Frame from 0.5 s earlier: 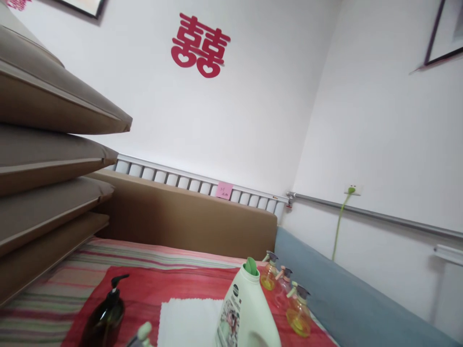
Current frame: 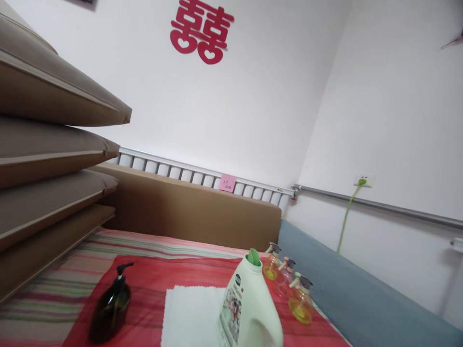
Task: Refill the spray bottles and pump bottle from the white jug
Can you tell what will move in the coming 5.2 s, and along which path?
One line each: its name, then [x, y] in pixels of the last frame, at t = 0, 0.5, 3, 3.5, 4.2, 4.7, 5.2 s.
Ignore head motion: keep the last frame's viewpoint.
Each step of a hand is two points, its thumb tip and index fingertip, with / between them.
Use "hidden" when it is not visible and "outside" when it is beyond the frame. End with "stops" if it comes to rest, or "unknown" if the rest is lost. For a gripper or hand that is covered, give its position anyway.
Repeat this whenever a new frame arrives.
white detergent jug: [250, 308] [250, 308] hidden hidden outside outside outside

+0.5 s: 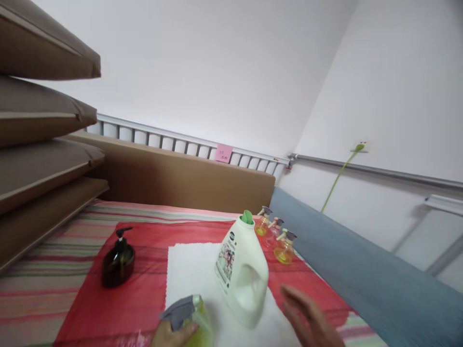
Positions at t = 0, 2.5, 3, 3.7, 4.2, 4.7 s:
white detergent jug: [242, 270] hidden hidden outside outside outside

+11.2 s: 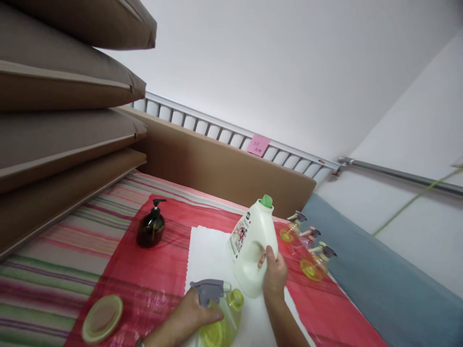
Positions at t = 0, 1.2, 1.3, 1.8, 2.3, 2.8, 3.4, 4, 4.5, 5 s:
yellow-green spray bottle body: [221, 325] [225, 312] [220, 313] [212, 315] [206, 317] [202, 320] [208, 324] [214, 343] outside [221, 328]
grey trigger spray head with tube: [210, 290] [210, 286] [199, 274] [140, 230] [147, 239] [160, 252] [208, 286] [220, 302] [228, 323] [237, 309]
left hand: [223, 316]/[223, 288] [226, 302]/[225, 288] [215, 285]/[215, 270] [158, 235]/[159, 220] [163, 246]/[167, 226] [180, 258]/[185, 238] [217, 302]/[222, 279] [232, 311]/[230, 306] [240, 326]/[240, 323] [246, 332]/[234, 308]
right hand: [272, 247]/[269, 260] [210, 326]/[226, 280] [211, 325]/[226, 283] [209, 328]/[218, 285] [203, 335]/[207, 289] [199, 338]/[202, 291] [201, 334]/[208, 297] outside/[220, 311] [226, 328]/[215, 316] [235, 311]/[233, 314]

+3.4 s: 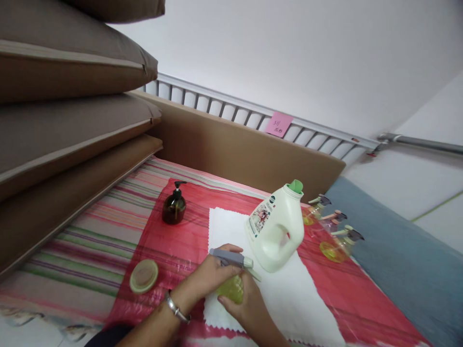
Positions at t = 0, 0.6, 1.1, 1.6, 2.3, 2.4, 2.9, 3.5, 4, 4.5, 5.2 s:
yellow-green spray bottle body: [231, 288] [238, 303] [245, 313] [245, 292] [248, 300] [245, 301] [246, 300] [244, 302] [249, 297] [249, 298] [243, 301]
grey trigger spray head with tube: [231, 258] [243, 271] [254, 289] [261, 279] [265, 276] [265, 276] [265, 277] [270, 281] [271, 279] [269, 278] [268, 282]
left hand: [241, 271]/[244, 253] [255, 280]/[252, 276] [263, 292]/[263, 290] [269, 298]/[256, 278] [270, 294]/[265, 279] [269, 300]/[271, 282] [268, 307]/[268, 273] [273, 309]/[275, 292] [272, 310]/[270, 276] [270, 306]/[263, 274] [267, 300]/[271, 288]
right hand: [226, 295]/[230, 267] [242, 312]/[241, 280] [252, 293]/[241, 282] [259, 280]/[257, 282] [264, 278]/[268, 287] [263, 277]/[268, 288] [266, 278]/[270, 287] [267, 281]/[270, 289] [266, 278]/[269, 286] [265, 279]/[269, 287] [262, 280]/[269, 291]

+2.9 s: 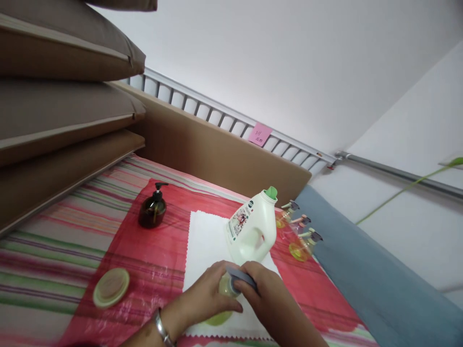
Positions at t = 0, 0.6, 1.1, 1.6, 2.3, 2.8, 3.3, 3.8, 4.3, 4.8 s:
yellow-green spray bottle body: [221, 304] [219, 306] [225, 301] [224, 302] [218, 305] [216, 303] [220, 307] [225, 311] [227, 305] [235, 307]
grey trigger spray head with tube: [241, 280] [245, 283] [246, 280] [244, 280] [243, 284] [249, 278] [255, 295] [263, 316] [256, 311] [264, 316]
left hand: [242, 309]/[244, 275] [246, 310]/[249, 293] [245, 312]/[245, 278] [244, 307]/[239, 276] [241, 302]/[246, 290] [233, 297]/[237, 265] unknown
right hand: [241, 280]/[244, 288] [242, 283]/[244, 291] [241, 280]/[244, 288] [241, 281]/[243, 289] [238, 283]/[244, 292] [242, 277]/[243, 286] [264, 258]/[259, 258] [263, 301]/[239, 281] [255, 303]/[247, 297] [275, 317]/[264, 307]

